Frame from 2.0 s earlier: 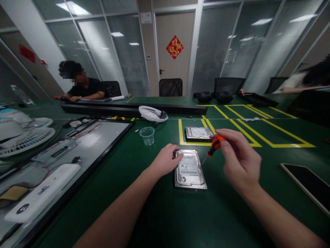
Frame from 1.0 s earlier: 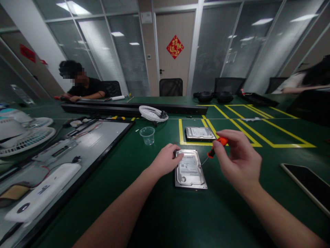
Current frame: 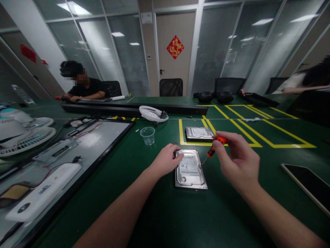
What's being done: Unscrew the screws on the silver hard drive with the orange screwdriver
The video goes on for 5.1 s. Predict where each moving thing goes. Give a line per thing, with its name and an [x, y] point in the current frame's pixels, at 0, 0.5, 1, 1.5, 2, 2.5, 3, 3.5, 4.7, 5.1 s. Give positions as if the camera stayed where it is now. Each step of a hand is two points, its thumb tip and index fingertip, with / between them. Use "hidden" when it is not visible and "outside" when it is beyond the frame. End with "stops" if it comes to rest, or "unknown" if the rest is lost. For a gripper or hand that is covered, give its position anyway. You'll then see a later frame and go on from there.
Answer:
right hand: [214, 144]/[215, 133] [214, 143]/[217, 133] [221, 142]/[218, 132] [218, 143]/[216, 134] [217, 143]/[218, 134] [213, 144]/[218, 133] [223, 142]/[217, 132] [217, 143]/[215, 131] [212, 145]/[215, 135] [220, 143]/[215, 131]

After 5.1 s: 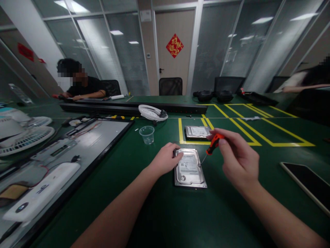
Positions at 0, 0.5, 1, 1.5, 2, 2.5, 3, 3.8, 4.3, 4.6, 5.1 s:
right hand: [220, 141]/[215, 130] [210, 144]/[216, 133] [221, 141]/[215, 130] [211, 143]/[216, 135] [225, 140]/[214, 129] [212, 142]/[217, 135] [224, 141]/[215, 129] [221, 141]/[215, 130] [213, 144]/[214, 134] [222, 141]/[216, 131] [212, 144]/[213, 134]

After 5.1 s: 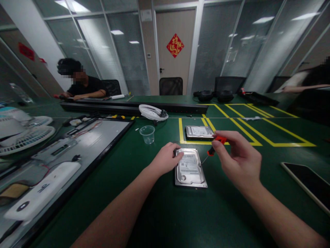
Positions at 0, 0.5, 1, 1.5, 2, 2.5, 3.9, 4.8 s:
right hand: [213, 143]/[213, 133] [216, 143]/[214, 132] [224, 142]/[216, 129] [217, 142]/[217, 134] [215, 142]/[218, 132] [224, 140]/[216, 130] [212, 143]/[215, 131] [218, 141]/[216, 132]

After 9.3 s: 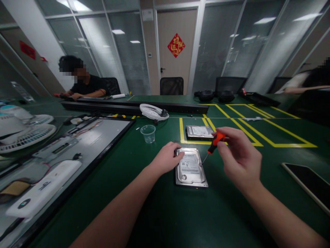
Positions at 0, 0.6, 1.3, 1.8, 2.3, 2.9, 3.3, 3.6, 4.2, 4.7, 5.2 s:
right hand: [218, 143]/[218, 130] [220, 140]/[220, 130] [217, 142]/[218, 130] [212, 143]/[218, 131] [216, 143]/[217, 129] [217, 142]/[217, 130] [211, 143]/[218, 130] [216, 143]/[218, 131] [211, 143]/[219, 131] stops

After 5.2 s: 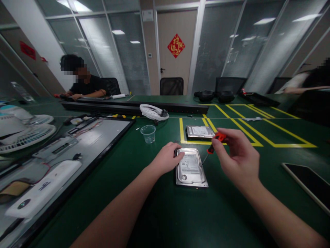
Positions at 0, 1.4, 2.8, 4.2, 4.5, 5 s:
right hand: [213, 143]/[217, 130] [213, 143]/[216, 128] [221, 140]/[218, 129] [211, 145]/[215, 130] [214, 144]/[216, 131] [216, 143]/[217, 130]

